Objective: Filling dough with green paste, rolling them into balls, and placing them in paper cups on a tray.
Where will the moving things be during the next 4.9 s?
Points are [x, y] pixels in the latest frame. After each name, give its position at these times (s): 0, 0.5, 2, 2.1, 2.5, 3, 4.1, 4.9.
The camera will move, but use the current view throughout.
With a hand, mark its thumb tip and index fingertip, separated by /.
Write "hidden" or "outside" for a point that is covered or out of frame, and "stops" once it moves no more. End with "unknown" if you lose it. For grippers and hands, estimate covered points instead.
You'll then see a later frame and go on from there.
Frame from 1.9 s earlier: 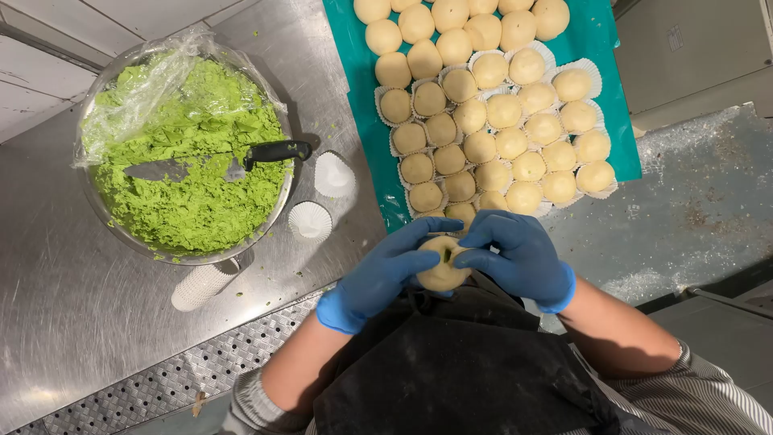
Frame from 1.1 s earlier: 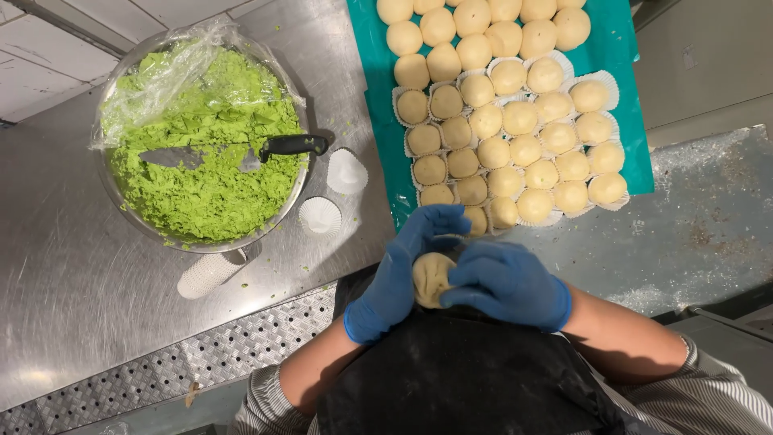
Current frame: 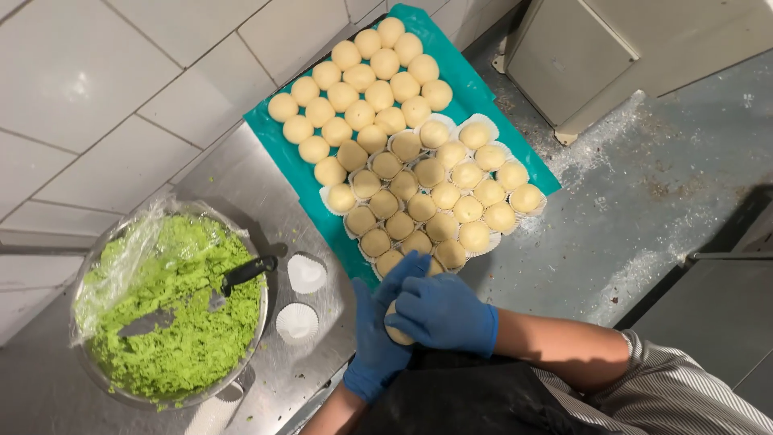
pale dough ball: [400, 323] [394, 309] hidden [437, 264] [421, 302] [440, 347] [355, 360] [392, 330]
left hand: [357, 283]/[417, 256] [361, 250]/[430, 245] unknown
right hand: [395, 320]/[408, 312] [389, 319]/[407, 302] [440, 252]/[462, 254] [434, 286]/[457, 273] [416, 329]/[438, 307] [436, 348]/[433, 330] [436, 330]/[418, 309] [421, 366]/[400, 327]

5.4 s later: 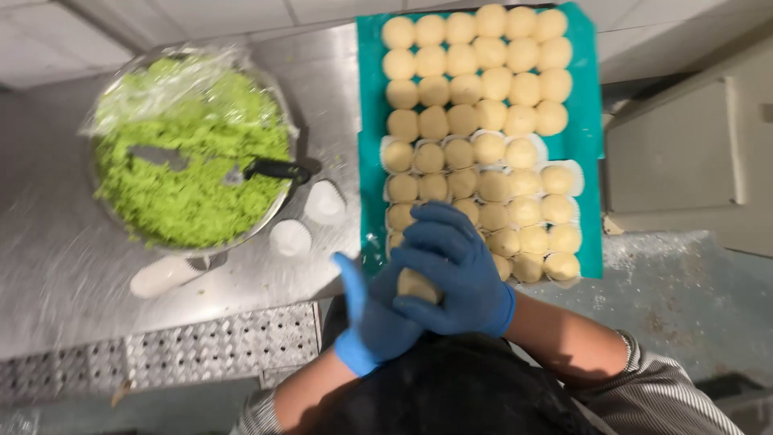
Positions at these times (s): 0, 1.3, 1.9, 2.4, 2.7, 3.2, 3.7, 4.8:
pale dough ball: [418, 288] [405, 266] [412, 257] [417, 267] [436, 273] [478, 285] [474, 266] [535, 140]
white paper cup: [325, 202] [323, 213] [373, 242] [397, 258] [380, 309] [442, 277] [438, 266] [531, 137]
left hand: [320, 251]/[425, 210] [335, 225]/[335, 217] [373, 274]/[375, 272] [323, 309]/[243, 318] [383, 290]/[384, 261] [430, 264]/[420, 220] [422, 249]/[425, 233] [378, 259]/[402, 241]
right hand: [388, 319]/[385, 273] [414, 227]/[409, 231] [413, 223]/[412, 218] [419, 234]/[417, 232] [399, 279]/[399, 273] [465, 258]/[466, 255] [478, 276]/[461, 247] [531, 149]/[543, 133]

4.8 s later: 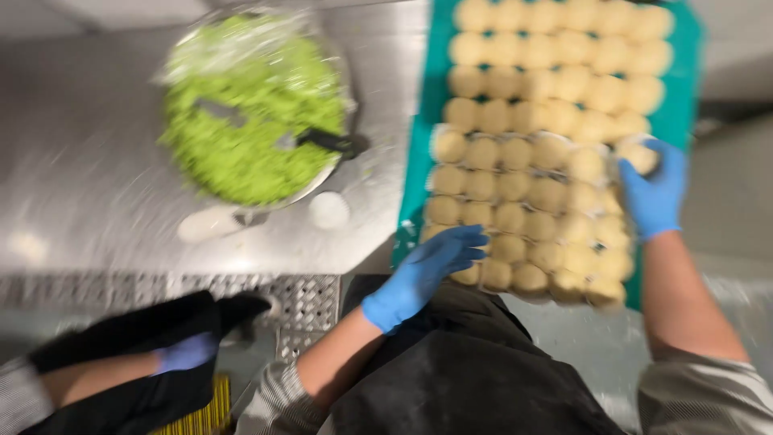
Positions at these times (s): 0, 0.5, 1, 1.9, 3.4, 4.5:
pale dough ball: [636, 156] [630, 163] [624, 169] stops
white paper cup: [630, 151] [630, 160] [630, 168] stops
pale dough ball: [460, 115] [460, 115] [462, 123] [397, 224] [475, 261] [485, 271]
left hand: [451, 241]/[475, 229] [404, 243]/[424, 232] [399, 264]/[413, 246] [401, 227]/[405, 196] [453, 265]/[450, 236] [460, 272]/[465, 257]
right hand: [621, 165]/[641, 151] [596, 153]/[606, 137] [460, 133]/[456, 113] [422, 255]/[424, 219] [478, 260]/[481, 237] [477, 289]/[490, 244]

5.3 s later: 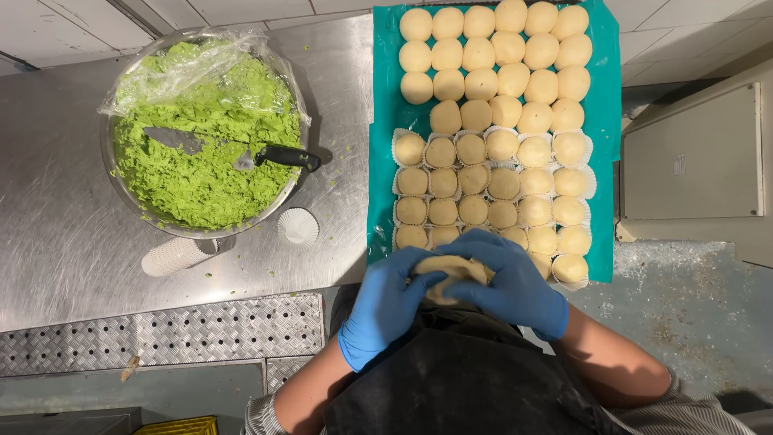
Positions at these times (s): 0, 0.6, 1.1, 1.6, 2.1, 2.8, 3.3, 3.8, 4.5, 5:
pale dough ball: [451, 277] [441, 257] [446, 261] [435, 261] [330, 272] [191, 295] [177, 293] [173, 282] [165, 299] [160, 296]
black-handled knife: [233, 149] [233, 149] [233, 149] [233, 149] [233, 149] [280, 104] [283, 111] [287, 120] [343, 97] [254, 127]
left hand: [436, 274]/[436, 263] [426, 267]/[415, 238] [424, 263]/[419, 250] [418, 273]/[414, 258] [320, 274]/[337, 251] [148, 308]/[183, 279] [134, 302]/[176, 280] [128, 290]/[170, 267] [118, 310]/[161, 281] [111, 309]/[159, 279]
right hand: [451, 283]/[451, 233] [449, 256]/[450, 246] [455, 264]/[450, 245] [441, 271]/[433, 235] [364, 217]/[353, 205] [332, 67]/[336, 67] unknown

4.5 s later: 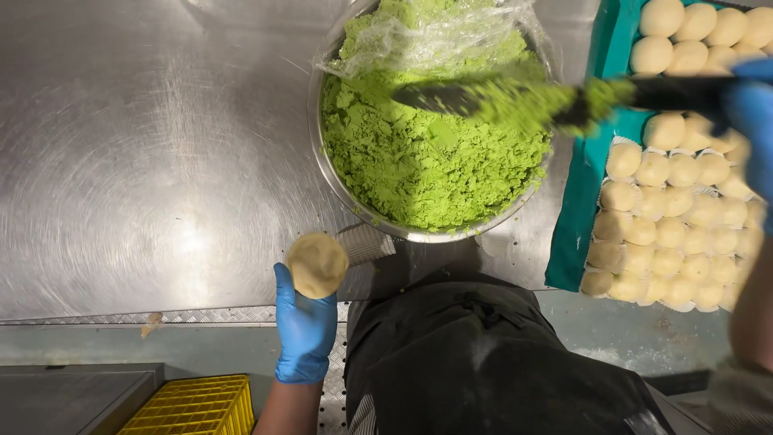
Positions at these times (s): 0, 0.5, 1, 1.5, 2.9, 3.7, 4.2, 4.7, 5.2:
pale dough ball: [316, 265] [318, 262] [322, 264] [323, 263] [406, 216] [386, 228] [426, 216] [456, 223] [395, 227]
black-handled knife: [574, 97] [482, 101] stops
lump of green paste: hidden hidden hidden [458, 154] [488, 171] [488, 181] [489, 188] [455, 219] [398, 227]
left hand: [274, 268]/[306, 243] [276, 268]/[310, 241] [281, 268]/[314, 244] [281, 267]/[313, 244] [387, 213]/[402, 189] [352, 224]/[377, 203] [389, 209]/[419, 189] [429, 207]/[472, 192] [363, 223]/[393, 202]
right hand: [697, 118]/[690, 107] [470, 159]/[479, 134] [436, 184]/[403, 152] [448, 176]/[434, 148] [488, 183]/[470, 151] [464, 190]/[462, 154] [491, 201]/[490, 166] [470, 255]/[459, 223] [511, 201]/[547, 197]

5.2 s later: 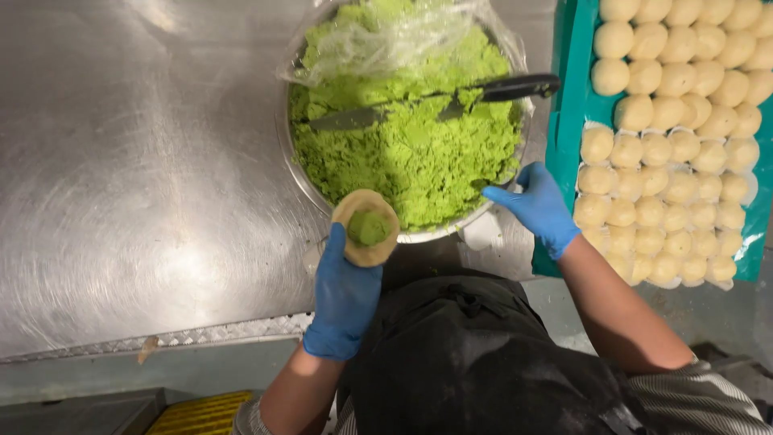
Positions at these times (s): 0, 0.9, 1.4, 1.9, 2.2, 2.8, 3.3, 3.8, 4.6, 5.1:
pale dough ball: [365, 227] [444, 247] [459, 258] [421, 238] [410, 248] [433, 262] [441, 269] [452, 287] [447, 284] [454, 269]
lump of green paste: [367, 227] [441, 245] [459, 257] [421, 235] [409, 247] [434, 257] [448, 270] [455, 292] [447, 298] [454, 265]
left hand: [332, 226]/[361, 203] [442, 251]/[453, 223] [467, 270]/[467, 238] [429, 247]/[434, 223] [412, 255]/[413, 232] [445, 272]/[455, 240] [448, 265]/[465, 244] [459, 276]/[474, 252] [451, 283]/[467, 253] [454, 276]/[477, 247]
right hand: [483, 190]/[518, 182] [482, 263]/[471, 242] [502, 257]/[505, 245] [499, 234]/[491, 210] [447, 253]/[441, 229] [465, 260]/[473, 251] [473, 264]/[474, 252] [478, 296]/[483, 266] [474, 295]/[480, 278] [480, 267]/[486, 258]

